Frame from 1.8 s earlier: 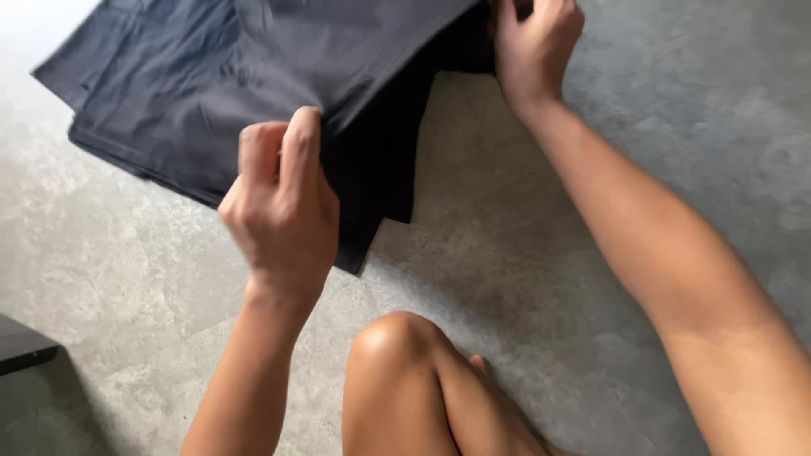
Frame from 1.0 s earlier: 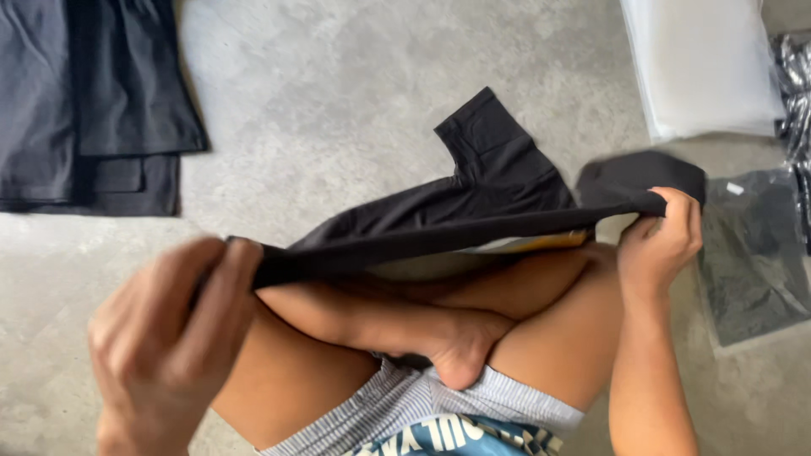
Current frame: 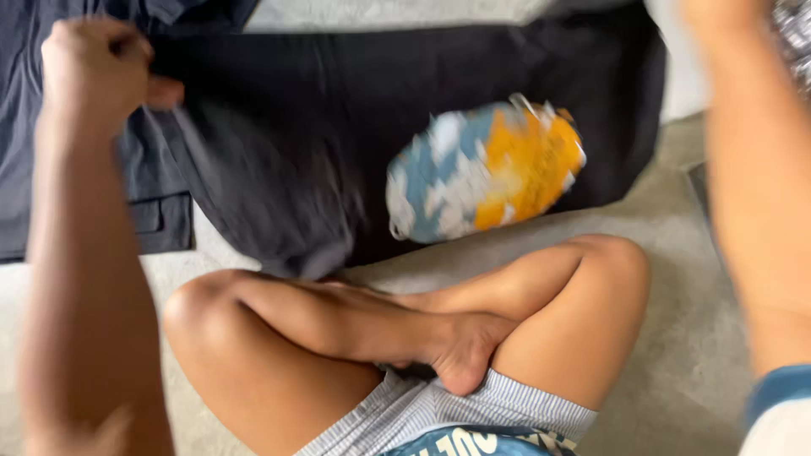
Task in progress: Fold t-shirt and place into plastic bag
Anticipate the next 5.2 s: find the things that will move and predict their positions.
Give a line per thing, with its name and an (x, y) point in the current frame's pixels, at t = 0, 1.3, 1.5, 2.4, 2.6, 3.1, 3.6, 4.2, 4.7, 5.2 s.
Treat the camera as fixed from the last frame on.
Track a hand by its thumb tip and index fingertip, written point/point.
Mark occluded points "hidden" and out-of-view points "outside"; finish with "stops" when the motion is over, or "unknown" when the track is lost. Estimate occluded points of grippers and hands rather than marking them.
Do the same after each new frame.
black t-shirt with blue and yellow print: (393, 146) (423, 183) (396, 202) outside (392, 51) (414, 106) (420, 119) (409, 127) stops
left hand: (148, 66)/(143, 66) (222, 228)/(222, 245) (206, 247)/(205, 249) (149, 76)/(158, 79) (232, 121)/(233, 113) (296, 207)/(299, 195) (297, 225)/(298, 222) (337, 243)/(307, 199) (360, 243)/(324, 176) (375, 237)/(354, 175)

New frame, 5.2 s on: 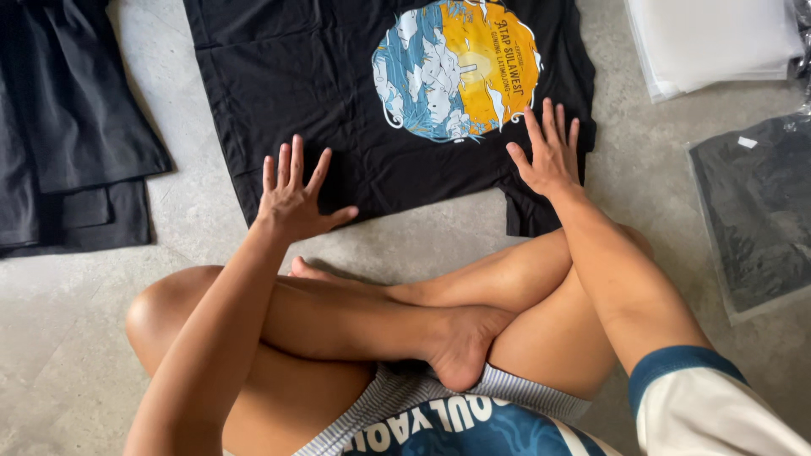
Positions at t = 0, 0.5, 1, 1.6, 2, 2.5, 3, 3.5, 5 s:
black t-shirt with blue and yellow print: (393, 89) (393, 89) (392, 91) (399, 85) (399, 85) (399, 85) (399, 85) (399, 84) (386, 69)
left hand: (355, 218)/(329, 147) (356, 207)/(351, 148) (528, 221)/(528, 219) (363, 165)/(333, 118) (301, 147)/(262, 114) outside (320, 211)/(325, 157) (273, 246)/(289, 208) (229, 115)/(196, 107)
right hand: (507, 145)/(525, 105) (566, 129)/(577, 120) (569, 211)/(593, 193) (591, 70)/(593, 49) (585, 50)/(595, 24) outside (550, 173)/(569, 121) (551, 238)/(578, 183) (577, 30)/(593, 17)

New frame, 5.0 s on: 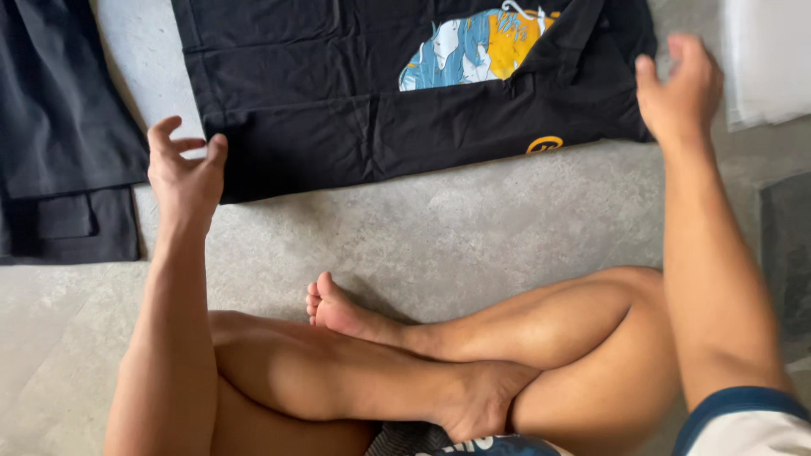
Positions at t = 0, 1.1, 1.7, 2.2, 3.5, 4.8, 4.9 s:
black t-shirt with blue and yellow print: (412, 82) (428, 97) (430, 118) (433, 121) (433, 121) (426, 119) (425, 123)
left hand: (220, 138)/(182, 123) (230, 197)/(225, 200) (230, 192)/(210, 198) (464, 171)/(464, 131) (331, 194)/(274, 151) (548, 143)/(549, 142) (541, 148)/(544, 147)
right hand: (650, 58)/(674, 46) (652, 128)/(653, 127) (639, 132)/(658, 126) (472, 158)/(476, 121) (598, 133)/(634, 105) (585, 96)/(592, 68) (580, 96)/(601, 62)

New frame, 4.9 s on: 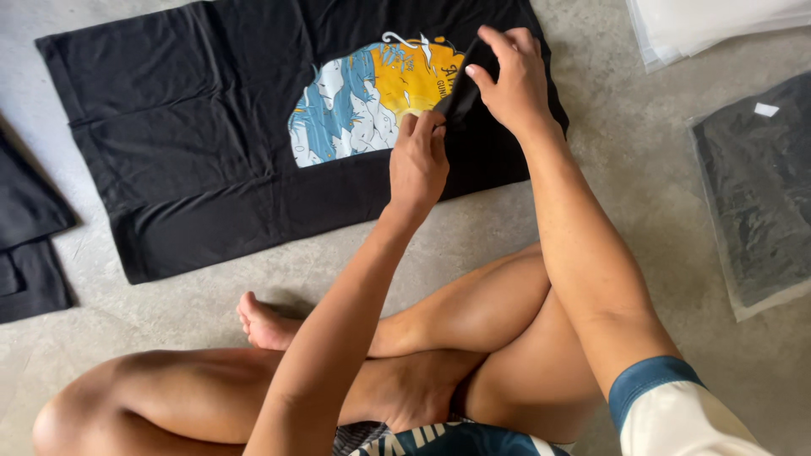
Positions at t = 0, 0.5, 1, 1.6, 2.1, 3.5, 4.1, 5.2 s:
left hand: (439, 127)/(443, 126) (439, 146)/(433, 154) (432, 142)/(426, 137) (424, 137)/(421, 122) (442, 172)/(436, 131) (468, 157)/(469, 161) (466, 165)/(465, 132) (203, 213)/(134, 204)
right hand: (473, 67)/(482, 29) (514, 132)/(521, 104) (498, 90)/(510, 71) (507, 105)/(498, 76) (511, 108)/(508, 86) (543, 129)/(541, 129) (520, 117)/(521, 104) (443, 154)/(459, 105)

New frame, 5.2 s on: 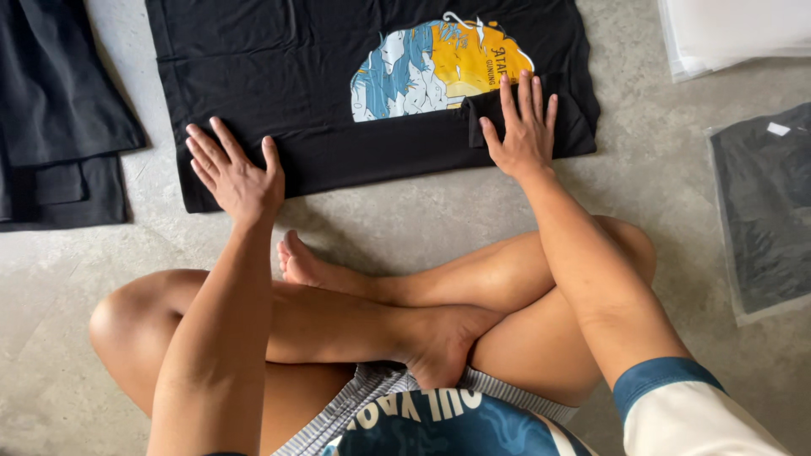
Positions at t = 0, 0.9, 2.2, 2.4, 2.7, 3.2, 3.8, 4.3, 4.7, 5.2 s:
black t-shirt with blue and yellow print: (374, 89) (374, 89) (360, 76) (358, 74) (368, 114) (366, 123) (370, 122) stops
left hand: (267, 138)/(210, 121) (255, 163)/(209, 150) unknown
right hand: (484, 119)/(505, 75) (536, 120)/(568, 95) unknown

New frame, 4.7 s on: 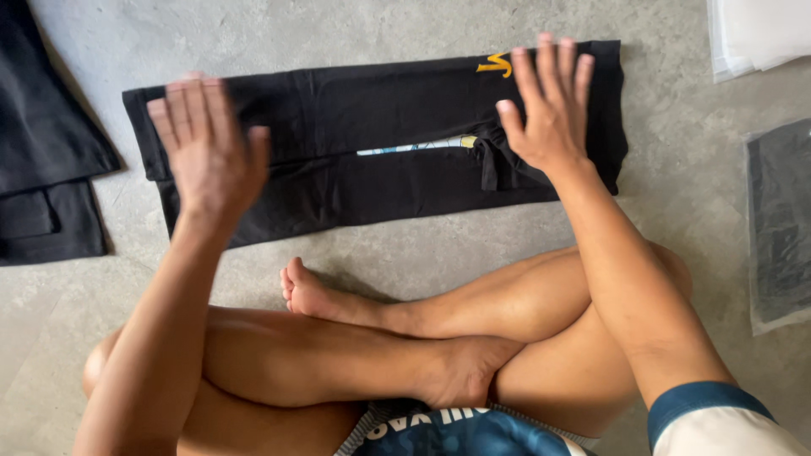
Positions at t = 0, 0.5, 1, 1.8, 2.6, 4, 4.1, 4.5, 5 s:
black t-shirt with blue and yellow print: (380, 147) (380, 147) (380, 147) (400, 143) (403, 145) (400, 144) (400, 146) (418, 151) (418, 151)
left hand: (263, 130)/(212, 78) (267, 136)/(241, 83) (336, 171)/(335, 141) (519, 140)/(514, 105) (488, 111)/(484, 85) (537, 131)/(537, 73) (531, 133)/(535, 73) (521, 120)/(519, 73) (266, 116)/(236, 73)
right hand: (500, 101)/(518, 49) (466, 148)/(483, 79) (487, 166)/(521, 73) (584, 123)/(580, 77) (575, 87)/(583, 85) (621, 69)/(628, 78) (621, 71)/(629, 80) (525, 101)/(551, 57) (525, 108)/(551, 62)

